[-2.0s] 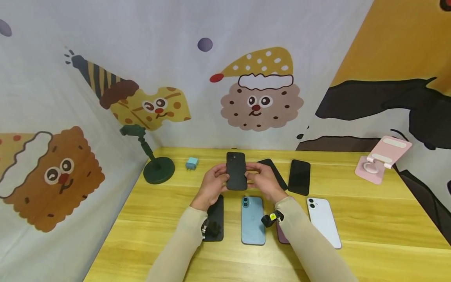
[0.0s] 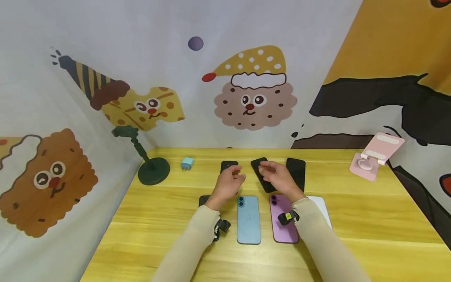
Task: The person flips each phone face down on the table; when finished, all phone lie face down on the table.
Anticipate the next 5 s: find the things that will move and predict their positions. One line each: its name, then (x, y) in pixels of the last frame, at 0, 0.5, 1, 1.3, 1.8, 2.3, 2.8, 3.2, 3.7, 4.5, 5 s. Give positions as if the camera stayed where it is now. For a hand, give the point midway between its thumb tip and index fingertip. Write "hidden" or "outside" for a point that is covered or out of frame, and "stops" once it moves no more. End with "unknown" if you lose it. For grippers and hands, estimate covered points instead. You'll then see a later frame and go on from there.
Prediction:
black phone: (265, 175) (265, 175) (266, 174) (265, 174) (264, 174) (263, 174) (252, 175) (251, 174) (254, 170) (255, 173) (258, 176)
left hand: (245, 171) (260, 176) (264, 176) (263, 176) (262, 174) (262, 169) (256, 169) (250, 169) (249, 168) (246, 171) (250, 175)
right hand: (262, 166) (277, 165) (276, 165) (276, 165) (278, 163) (271, 165) (259, 169) (260, 168) (264, 166) (265, 167) (268, 170)

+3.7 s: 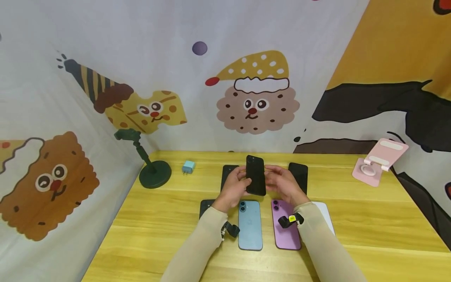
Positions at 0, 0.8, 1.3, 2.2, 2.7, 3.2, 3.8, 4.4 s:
left hand: (251, 172) (248, 175) (252, 179) (252, 179) (264, 176) (281, 177) (292, 183) (295, 183)
right hand: (266, 170) (268, 171) (270, 174) (272, 175) (281, 171) (296, 170) (309, 173) (314, 172)

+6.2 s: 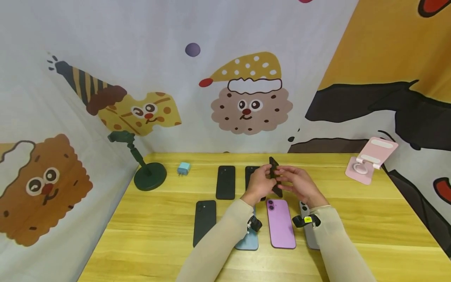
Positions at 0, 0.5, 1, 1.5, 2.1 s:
black phone: (276, 177) (274, 174) (279, 172) (285, 175) (288, 177)
right hand: (280, 170) (284, 167) (288, 167) (294, 169) (298, 173)

